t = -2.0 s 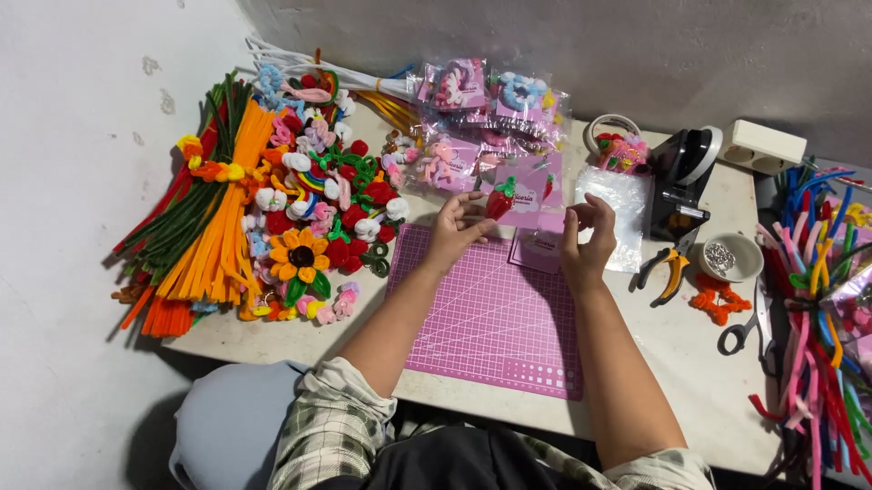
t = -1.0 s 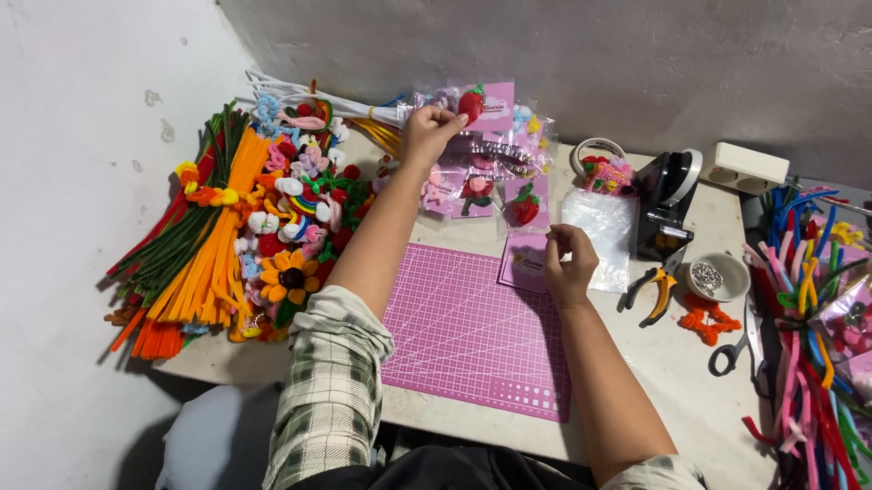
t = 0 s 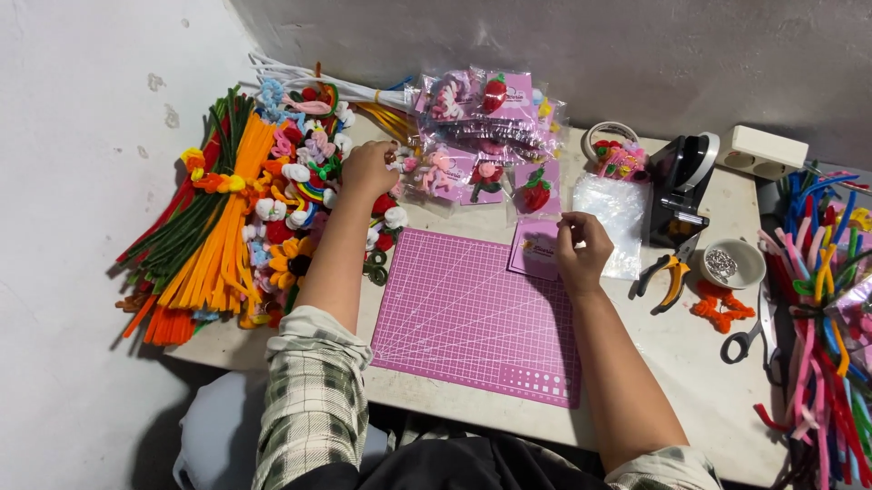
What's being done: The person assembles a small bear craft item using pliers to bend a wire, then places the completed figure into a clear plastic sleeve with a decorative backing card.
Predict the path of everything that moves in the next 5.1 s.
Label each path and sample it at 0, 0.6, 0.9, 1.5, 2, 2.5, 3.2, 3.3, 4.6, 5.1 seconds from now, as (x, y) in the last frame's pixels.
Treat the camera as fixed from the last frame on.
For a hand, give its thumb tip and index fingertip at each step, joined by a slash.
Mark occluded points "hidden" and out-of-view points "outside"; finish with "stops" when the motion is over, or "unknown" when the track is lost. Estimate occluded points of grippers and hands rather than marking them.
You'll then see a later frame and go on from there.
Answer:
small white, brown and pink pipe-cleaner bear: (395, 161) (385, 113) (468, 160) (526, 216) (525, 223) (521, 221) (526, 231) (526, 230) (520, 241) (517, 227)
left hand: (396, 173)/(395, 149) (381, 125)/(379, 121) (456, 167)/(456, 168) (508, 221)/(516, 220) (517, 236)/(514, 204) (516, 225)/(513, 209) (521, 225)/(513, 220) (525, 229)/(516, 222) (523, 231)/(522, 220) (516, 217)/(514, 207)
right hand: (567, 220)/(563, 218) (567, 216)/(564, 215) (570, 215)/(565, 213) (555, 209)/(556, 204) (534, 224)/(541, 210) (536, 226)/(539, 211) (524, 232)/(533, 221) (524, 230)/(535, 221) (540, 223)/(536, 220) (519, 241)/(518, 234)

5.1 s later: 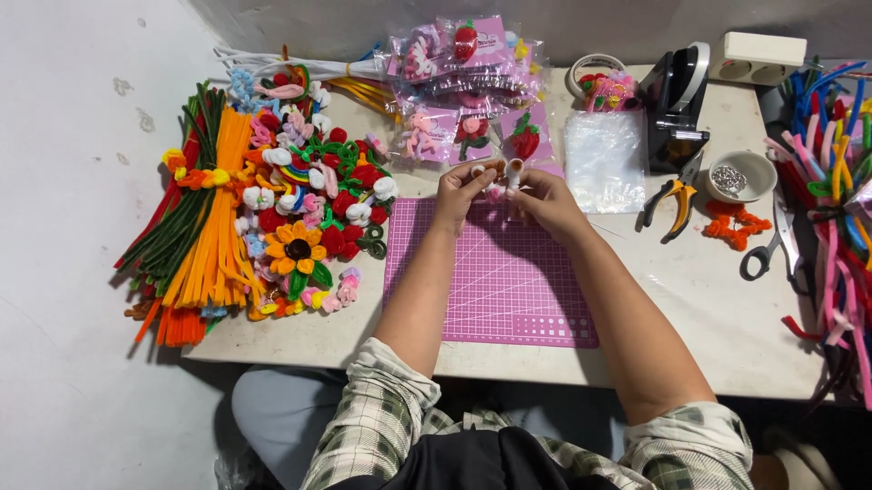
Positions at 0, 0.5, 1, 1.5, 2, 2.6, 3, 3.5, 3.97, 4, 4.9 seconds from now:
small white, brown and pink pipe-cleaner bear: (500, 176) (508, 173) (505, 177) (502, 179) (501, 178) (469, 175) (467, 191) (472, 197) stops
left hand: (499, 168)/(496, 159) (510, 183)/(504, 164) (515, 190)/(504, 175) (517, 188)/(505, 174) (519, 188)/(505, 178) (475, 177)/(457, 173) (458, 178)/(462, 166) (474, 190)/(471, 174) stops
right hand: (507, 193)/(505, 186) (515, 190)/(511, 186) (519, 181)/(523, 183) (515, 191)/(513, 185) (524, 176)/(528, 176) (483, 166)/(487, 163) (465, 189)/(476, 175) (472, 188)/(480, 178) (476, 182)/(481, 178) (476, 182)/(481, 178) (483, 176)/(486, 173)

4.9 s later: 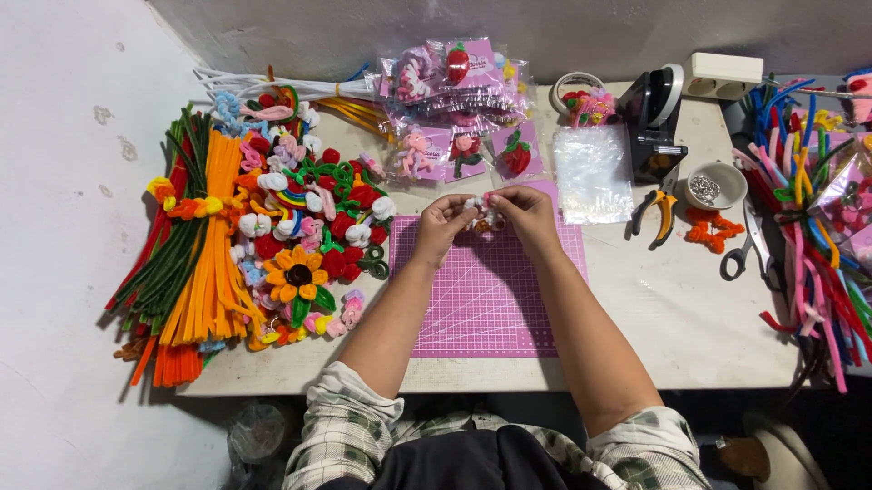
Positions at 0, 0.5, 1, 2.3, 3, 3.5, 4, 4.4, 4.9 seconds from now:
small white, brown and pink pipe-cleaner bear: (481, 214) (473, 213) (470, 218) (469, 220) (467, 218) (469, 223) (465, 219) (463, 215) (459, 209)
needle-nose pliers with orange and black handles: (659, 201) (659, 201) (659, 201) (659, 201) (661, 199) (662, 198) (673, 202) (684, 192) (564, 193)
right hand: (488, 196)/(489, 192) (481, 205)/(485, 186) (478, 207)/(482, 201) (484, 208)/(487, 207) (605, 177)/(621, 164) (625, 204)/(679, 200) (651, 199)/(662, 205) (667, 198)/(681, 198) (556, 213)/(569, 185)

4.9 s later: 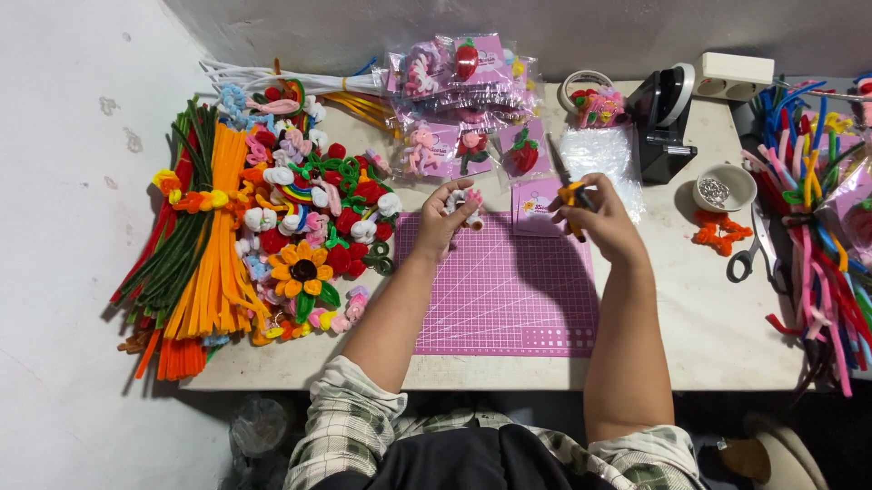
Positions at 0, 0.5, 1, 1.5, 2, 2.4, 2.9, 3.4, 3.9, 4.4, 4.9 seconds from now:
small white, brown and pink pipe-cleaner bear: (465, 207) (447, 199) (443, 201) (441, 202) (442, 204) (442, 204) (444, 206) stops
needle-nose pliers with orange and black handles: (571, 192) (525, 195) (508, 203) (508, 204) (509, 207) stops
left hand: (478, 201)/(470, 183) (457, 192)/(448, 180) (452, 190)/(448, 180) (452, 195)/(450, 183) (452, 198)/(453, 186) (452, 199)/(453, 187) (452, 200)/(454, 187) (455, 201)/(457, 188) (452, 199)/(456, 188) (452, 206)/(455, 199) (454, 204)/(459, 197)
right hand: (563, 212)/(577, 184) (524, 223)/(514, 213) (521, 223)/(518, 212) (517, 222)/(517, 214) (518, 224)/(518, 214) stops

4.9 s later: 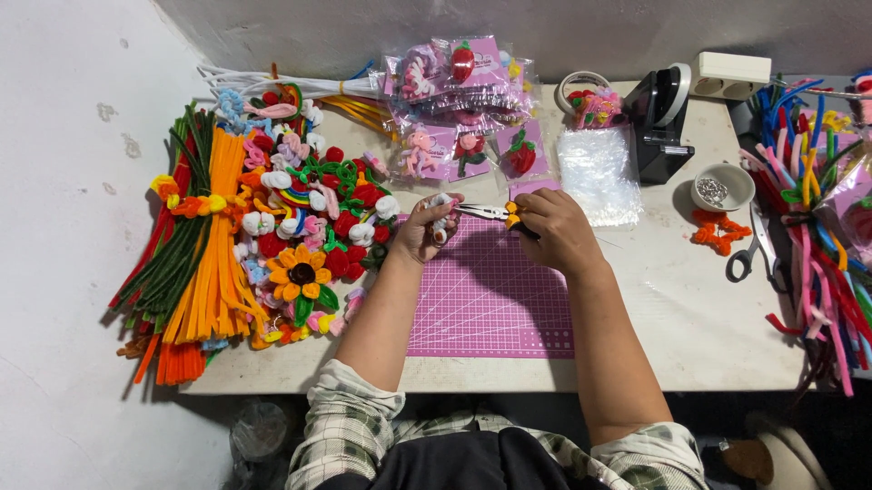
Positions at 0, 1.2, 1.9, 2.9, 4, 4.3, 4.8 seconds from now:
small white, brown and pink pipe-cleaner bear: (441, 215) (445, 212) (471, 223) (446, 202) stops
needle-nose pliers with orange and black handles: (508, 214) (511, 206) (506, 194) (510, 196) (500, 208) stops
left hand: (451, 207)/(457, 200) (452, 205)/(458, 195) (490, 222)/(482, 198) (454, 195)/(445, 185) (444, 193)/(449, 191) (445, 193)/(453, 184) (447, 196)/(452, 181)
right hand: (520, 230)/(520, 221) (517, 221)/(516, 215) (490, 219)/(494, 207) (498, 215)/(499, 212) (505, 226)/(507, 216) stops

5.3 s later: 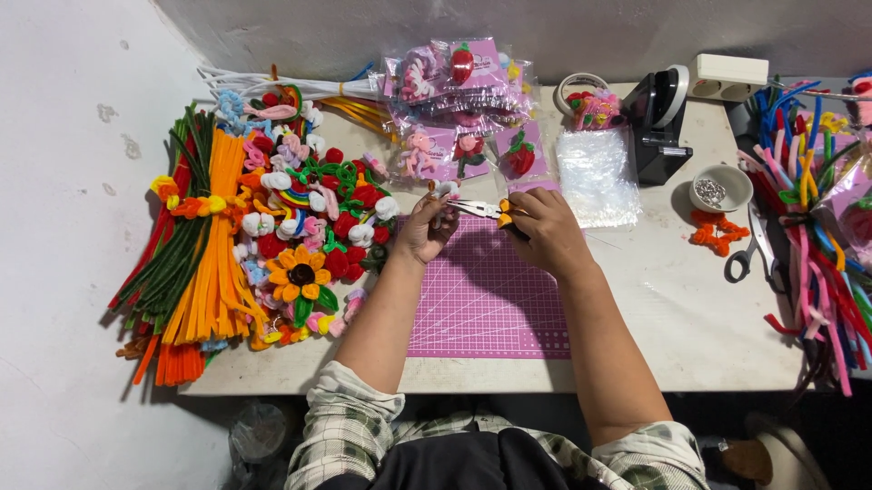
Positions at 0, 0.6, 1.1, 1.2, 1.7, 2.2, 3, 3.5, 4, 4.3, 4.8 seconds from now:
small white, brown and pink pipe-cleaner bear: (443, 200) (443, 199) (437, 197) (438, 198) (438, 198) (439, 198) (466, 210) (467, 208) (473, 218) stops
needle-nose pliers with orange and black handles: (501, 211) (501, 210) (500, 208) (500, 208) (502, 209) (502, 211) (511, 195) (504, 196) (512, 193) stops
left hand: (447, 198)/(451, 184) (447, 202)/(447, 186) (446, 203)/(441, 190) (447, 203)/(442, 190) (449, 204)/(443, 190) (449, 204)/(444, 190) (490, 217)/(479, 197) (487, 215)/(476, 199) (494, 228)/(486, 210) (496, 227)/(489, 211) (469, 207)/(489, 188)
right hand: (507, 228)/(508, 218) (506, 226)/(509, 216) (506, 226)/(508, 215) (505, 224)/(508, 215) (508, 227)/(510, 218) (509, 229)/(511, 219) (488, 216)/(493, 204) (485, 219)/(491, 214) (492, 215)/(497, 212) stops

